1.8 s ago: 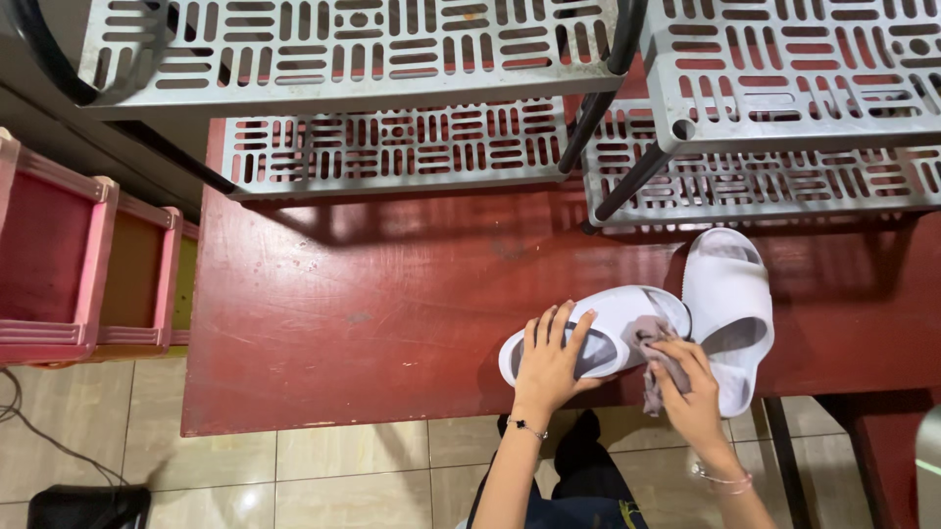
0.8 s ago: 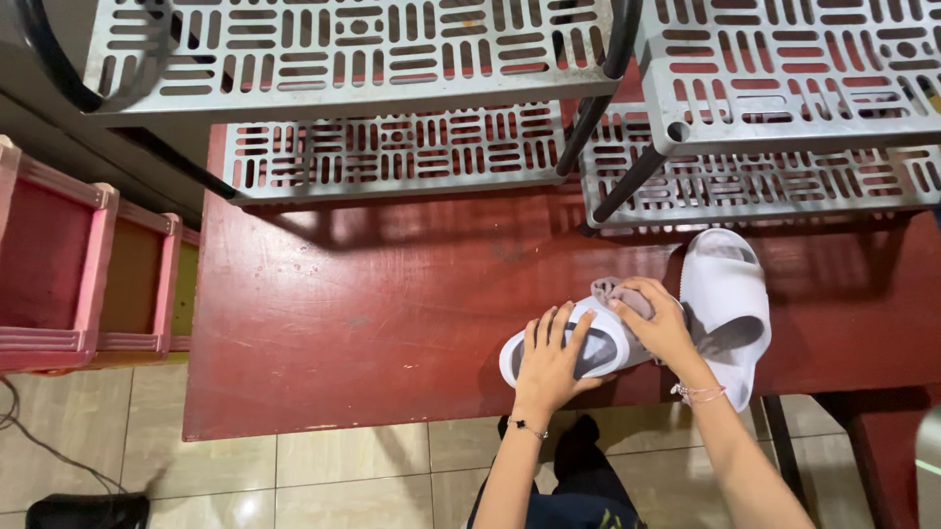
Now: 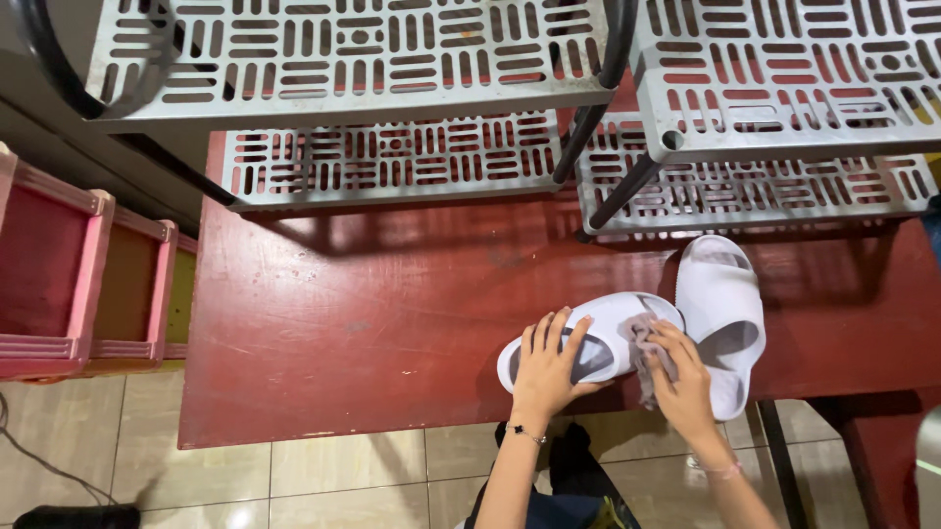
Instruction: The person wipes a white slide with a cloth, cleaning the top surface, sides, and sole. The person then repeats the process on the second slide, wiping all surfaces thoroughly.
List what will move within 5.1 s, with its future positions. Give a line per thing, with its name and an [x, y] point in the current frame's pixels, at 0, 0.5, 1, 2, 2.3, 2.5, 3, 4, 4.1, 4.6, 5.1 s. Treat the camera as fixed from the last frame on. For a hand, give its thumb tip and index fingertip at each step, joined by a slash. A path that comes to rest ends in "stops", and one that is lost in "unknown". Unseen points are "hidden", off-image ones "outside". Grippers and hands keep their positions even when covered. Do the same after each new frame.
mauve-grey cloth: [648, 350] [611, 315] [632, 301] [643, 317] [658, 348] [656, 326] [635, 308] [618, 300] [599, 312] [652, 296] [618, 318]
right hand: [652, 353]/[649, 339] [598, 324]/[601, 307] [626, 304]/[628, 286] [633, 323]/[639, 305] [652, 348]/[660, 331] [645, 329]/[650, 307] [625, 312]/[628, 296] [610, 307]/[607, 294] [593, 316]/[587, 303] [643, 297]/[647, 284] [615, 323]/[609, 306]

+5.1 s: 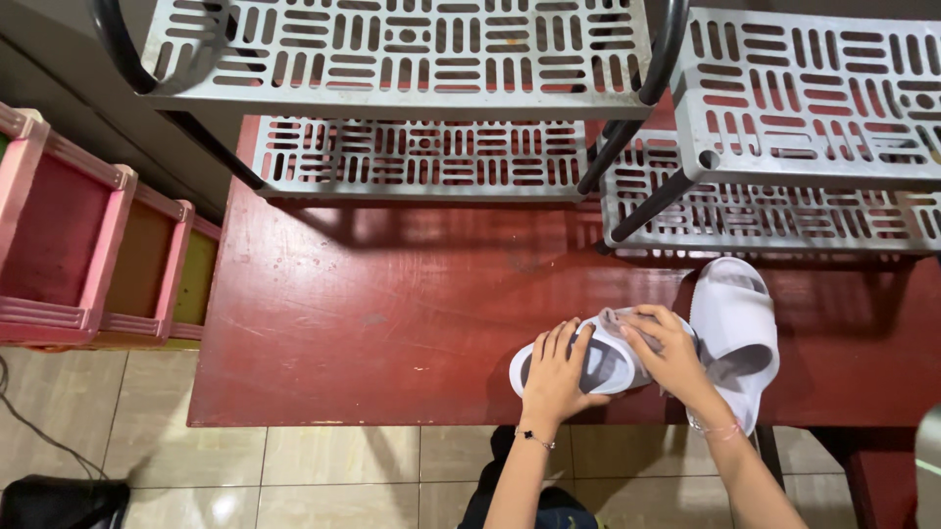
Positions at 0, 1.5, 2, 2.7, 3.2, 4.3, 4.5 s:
white slide sandal: [603, 354] [605, 353] [605, 352] [603, 349] [602, 353] [601, 318] [608, 322]
mauve-grey cloth: [629, 328] [640, 346] [673, 333] [666, 329] [634, 333] [637, 295] [665, 294]
left hand: [605, 402]/[589, 326] [606, 401]/[588, 325] [619, 397]/[588, 323] [617, 394]/[586, 321] [624, 390]/[585, 320] [605, 345]/[556, 291] [603, 342]/[565, 289]
right hand: [626, 333]/[621, 316] [636, 344]/[642, 324] [664, 323]/[674, 308] [658, 326]/[665, 309] [628, 335]/[634, 318] [628, 310]/[635, 283] [655, 300]/[668, 272]

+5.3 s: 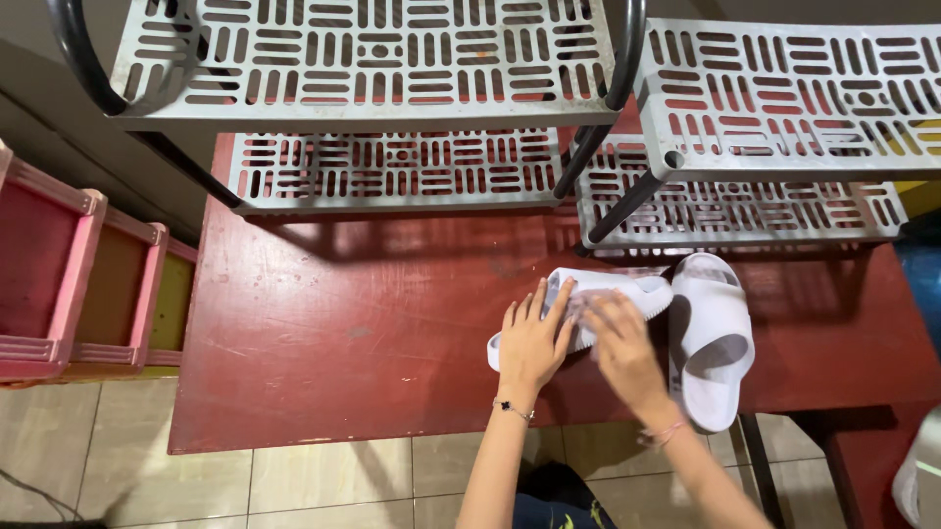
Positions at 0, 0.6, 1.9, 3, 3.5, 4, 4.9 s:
white slide sandal: [584, 313] [589, 318] [593, 332] [601, 353] stops
mauve-grey cloth: [595, 313] [648, 311] [672, 317] [613, 280] [613, 283] [618, 274] [620, 276]
left hand: [572, 319]/[568, 278] [575, 322]/[573, 285] [570, 316]/[557, 303] [615, 285]/[591, 276] [609, 275]/[582, 266] [597, 274]/[580, 266] [624, 281]/[594, 247]
right hand: [599, 332]/[586, 312] [647, 319]/[648, 295] [696, 289]/[689, 281] [638, 275]/[624, 259] [638, 282]/[634, 263] [626, 284]/[622, 265] [648, 276]/[625, 266]

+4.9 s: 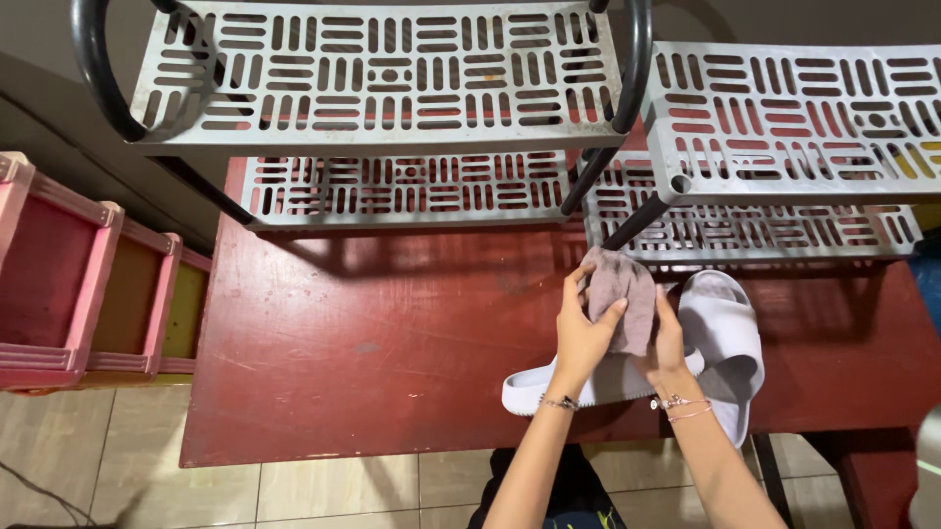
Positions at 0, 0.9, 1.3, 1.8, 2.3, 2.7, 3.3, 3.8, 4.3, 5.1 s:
white slide sandal: [603, 375] [603, 375] [603, 375] [603, 375] [603, 364] [600, 341] [598, 330] [597, 333] [593, 331] [599, 338]
mauve-grey cloth: [620, 297] [621, 316] [626, 314] [607, 304] [635, 283] [681, 307] [602, 346] [663, 325] [628, 335] [680, 324]
left hand: [623, 303]/[594, 269] [596, 315]/[602, 295] [611, 319]/[580, 296] [598, 319]/[562, 269] [618, 402]/[595, 334] [607, 377]/[591, 326] [565, 332]/[568, 298] [570, 329]/[565, 295] [571, 328]/[566, 297] [540, 339]/[527, 332]
right hand: [649, 296]/[626, 285] [630, 316]/[613, 297] [660, 308]/[639, 289] [619, 324]/[608, 281] [631, 291]/[633, 271] [670, 319]/[685, 292] [607, 375]/[584, 342] [646, 348]/[651, 314] [614, 353]/[610, 324] [673, 334]/[675, 309]

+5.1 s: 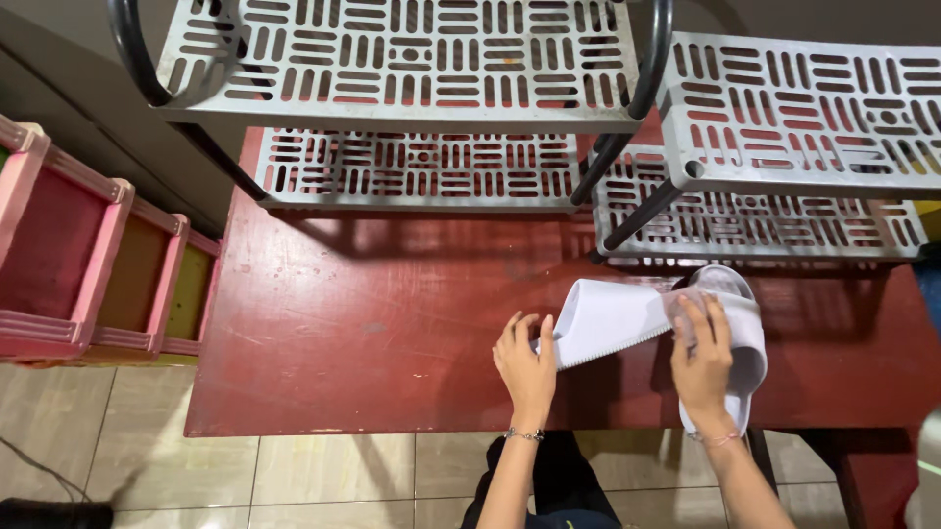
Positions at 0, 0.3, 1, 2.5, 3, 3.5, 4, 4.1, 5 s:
mauve-grey cloth: [688, 313] [665, 319] [577, 345] [591, 337] [576, 338] [698, 326] [664, 327] [661, 328] [644, 309]
left hand: [548, 325]/[535, 318] [529, 324]/[543, 321] [541, 339]/[529, 317] [575, 367]/[542, 312] [561, 361]/[541, 323] [568, 356]/[540, 324] [565, 350]/[540, 324] [565, 350]/[541, 324] [569, 304]/[545, 299]
right hand: [681, 322]/[684, 298] [648, 336]/[649, 310] [587, 377]/[562, 349] [587, 369]/[568, 332] [588, 374]/[554, 345] [689, 343]/[702, 304] [649, 339]/[668, 307] [650, 348]/[666, 309] [637, 343]/[644, 300]

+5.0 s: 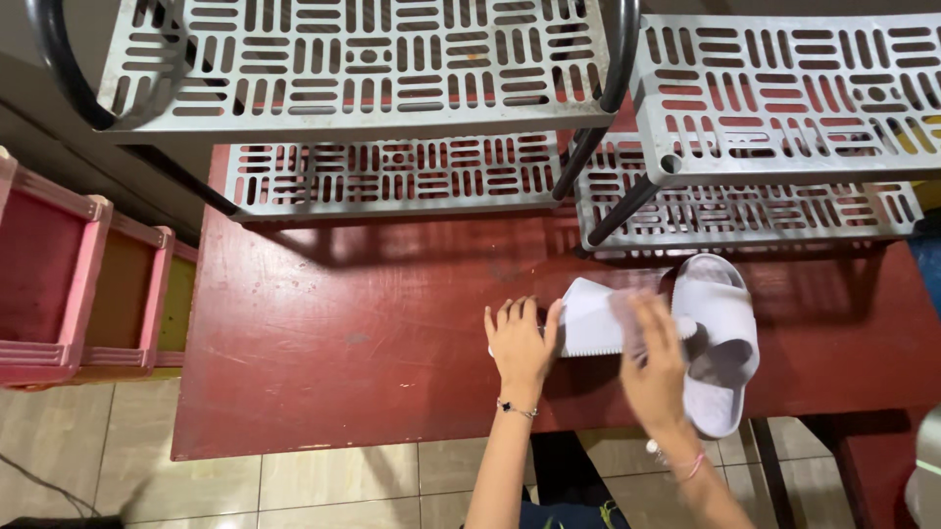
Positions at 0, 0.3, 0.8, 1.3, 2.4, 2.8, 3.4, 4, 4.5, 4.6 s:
mauve-grey cloth: [635, 310] [631, 302] [641, 305] [621, 303] [625, 294] [625, 308] [629, 288] [621, 294] stops
left hand: [560, 306]/[536, 300] [582, 321]/[547, 312] [577, 319]/[548, 322] [579, 317]/[549, 322] [578, 318]/[546, 323] [577, 317]/[546, 323] [564, 311]/[545, 319] [556, 305]/[543, 317] stops
right hand: [629, 345]/[635, 300] [615, 322]/[618, 288] [636, 314]/[636, 286] [615, 319]/[613, 293] [613, 310]/[614, 282] [623, 330]/[615, 307] [618, 302]/[623, 272] [615, 313]/[610, 287] [623, 328]/[610, 306] [622, 323]/[609, 302]

